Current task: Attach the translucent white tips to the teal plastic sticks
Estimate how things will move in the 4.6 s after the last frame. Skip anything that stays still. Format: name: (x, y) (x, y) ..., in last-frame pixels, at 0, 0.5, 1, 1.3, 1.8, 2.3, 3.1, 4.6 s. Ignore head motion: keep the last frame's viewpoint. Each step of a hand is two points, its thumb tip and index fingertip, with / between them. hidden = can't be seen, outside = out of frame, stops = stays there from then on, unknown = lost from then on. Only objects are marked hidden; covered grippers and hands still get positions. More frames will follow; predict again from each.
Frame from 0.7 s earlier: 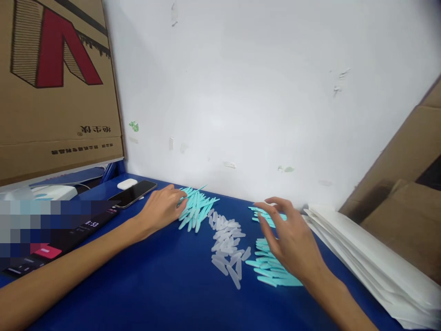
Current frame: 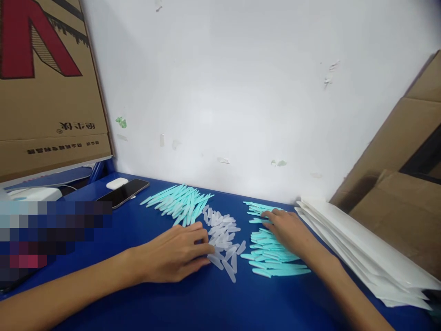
teal plastic stick: (258, 221) (258, 222) (249, 219) (253, 218) (239, 221) (230, 230) (222, 238) (219, 246)
translucent white tip: hidden (215, 253) (212, 246) (210, 242) (208, 235) (207, 232) (210, 236) (213, 247)
left hand: (203, 258)/(212, 253) (206, 263)/(210, 261) (201, 249)/(203, 251) (200, 241)/(200, 245) (200, 238)/(203, 241) (202, 237)/(206, 236) (203, 238)/(213, 233) (207, 248)/(219, 244)
right hand: (265, 221)/(262, 218) (264, 223)/(264, 226) (263, 220)/(257, 222) (263, 220)/(262, 225) (247, 223)/(241, 219) (239, 232)/(235, 228) (231, 243)/(225, 237) (224, 251)/(219, 243)

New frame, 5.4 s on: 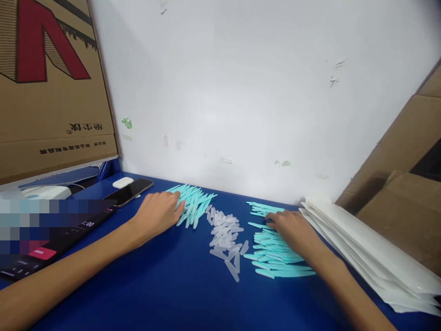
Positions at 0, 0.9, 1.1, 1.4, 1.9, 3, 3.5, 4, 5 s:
teal plastic stick: (260, 225) (261, 215) (249, 214) (229, 228) (227, 228) (226, 231) (224, 230) (225, 227) (227, 228)
left hand: (180, 201)/(174, 203) (207, 238)/(209, 236) (207, 233)/(210, 230) (206, 228)/(207, 228) (205, 227)/(201, 230) (212, 221)/(210, 233) (212, 222)/(211, 238) (213, 225)/(215, 238) (207, 219)/(212, 242)
right hand: (269, 222)/(267, 222) (268, 219)/(266, 220) (257, 219)/(255, 217) (239, 232)/(233, 230) (238, 234)/(233, 231) (235, 237)/(230, 234) (236, 236)/(230, 231) (236, 235)/(229, 226) (241, 231)/(233, 226)

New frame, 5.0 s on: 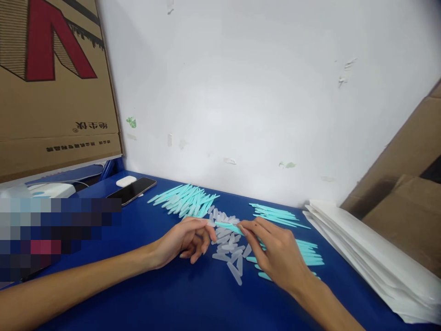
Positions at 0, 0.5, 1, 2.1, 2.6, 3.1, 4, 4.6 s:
teal plastic stick: (232, 228) (230, 231) (233, 246) (232, 245) (242, 222) (241, 231) (228, 245) (236, 217)
translucent white tip: (212, 223) (210, 226) (212, 242) (215, 240) (211, 217) (214, 221) (217, 242) (216, 218)
left hand: (212, 218)/(217, 242) (215, 222)/(220, 248) (220, 240)/(216, 273) (221, 240)/(218, 250) (211, 213)/(204, 232) (214, 218)/(204, 240) (223, 240)/(229, 253) (205, 221)/(217, 213)
right hand: (246, 232)/(238, 226) (242, 237)/(234, 232) (235, 251)/(227, 244) (233, 248)/(230, 246) (254, 228)/(249, 222) (246, 236)/(241, 227) (235, 248)/(229, 240) (253, 224)/(251, 207)

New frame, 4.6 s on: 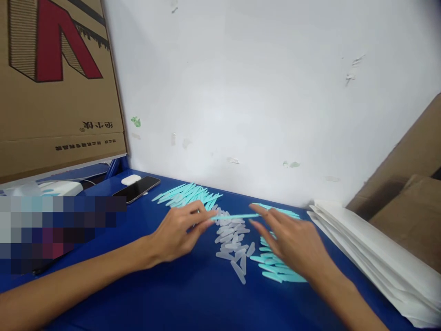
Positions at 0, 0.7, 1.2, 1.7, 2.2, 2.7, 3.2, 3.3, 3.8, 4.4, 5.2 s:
teal plastic stick: hidden hidden hidden (268, 230) (272, 223) (253, 224) (236, 236) (231, 239) (223, 245) (228, 239) (229, 239)
left hand: (207, 221)/(219, 213) (184, 190)/(182, 196) (187, 191)/(185, 200) (215, 247)/(228, 239) (212, 245)/(215, 246) (209, 238)/(211, 239) (210, 243)/(213, 246) (211, 243)/(213, 246) (217, 250)/(215, 256) (221, 229)/(220, 235) (222, 231)/(218, 245)
right hand: (255, 224)/(252, 207) (273, 228)/(271, 229) (276, 237)/(272, 235) (275, 231)/(278, 234) (272, 224)/(273, 225) (258, 227)/(246, 219) (242, 242)/(229, 231) (239, 245)/(226, 234) (235, 251)/(220, 241) (232, 248)/(228, 239) (233, 249)/(225, 237)

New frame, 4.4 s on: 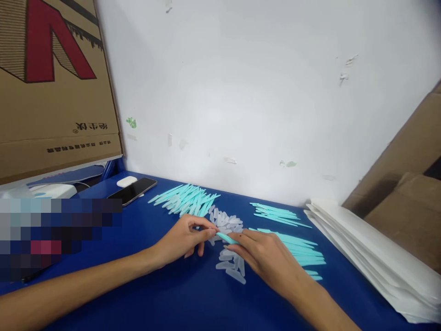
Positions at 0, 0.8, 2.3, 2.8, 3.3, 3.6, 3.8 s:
left hand: (219, 228)/(219, 235) (220, 231)/(216, 245) (183, 193)/(181, 198) (199, 211)/(200, 209) (210, 246)/(221, 243) (210, 243)/(215, 243) (209, 240)/(215, 237)
right hand: (231, 248)/(226, 239) (232, 248)/(223, 237) (271, 216)/(267, 212) (267, 228)/(263, 227) (276, 231)/(272, 232) (275, 229)/(274, 232) (272, 228)/(272, 231)

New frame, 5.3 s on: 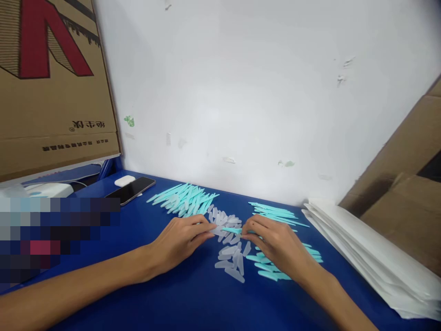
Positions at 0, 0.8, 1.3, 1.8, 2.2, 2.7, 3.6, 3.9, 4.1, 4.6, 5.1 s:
teal plastic stick: (234, 230) (225, 240) (230, 224) hidden hidden hidden hidden hidden hidden hidden hidden
translucent white tip: (216, 229) (217, 239) (216, 228) hidden hidden hidden hidden hidden hidden hidden hidden
teal plastic stick: hidden hidden hidden hidden (259, 226) (255, 229) (233, 230) (227, 236) (227, 237) (224, 242) (222, 244)
translucent white tip: hidden hidden hidden hidden hidden (225, 252) (213, 232) (216, 235) (218, 236) (217, 240) (215, 243)
left hand: (210, 235)/(218, 227) (210, 243)/(223, 233) (209, 234)/(216, 224) (187, 203)/(175, 209) (204, 229)/(208, 226) (210, 257)/(223, 254) (209, 238)/(212, 237) (212, 239)/(219, 236) (211, 240)/(222, 234) (212, 244)/(225, 235) (212, 244)/(224, 240)
right hand: (245, 234)/(243, 236) (236, 248)/(231, 250) (238, 235)/(234, 230) (259, 221)/(253, 220) (266, 229)/(261, 233) (268, 226)/(264, 232) (252, 231)/(238, 228) (245, 239)/(229, 233) (241, 242)/(226, 234) (241, 244)/(227, 238) (239, 249)/(222, 240)

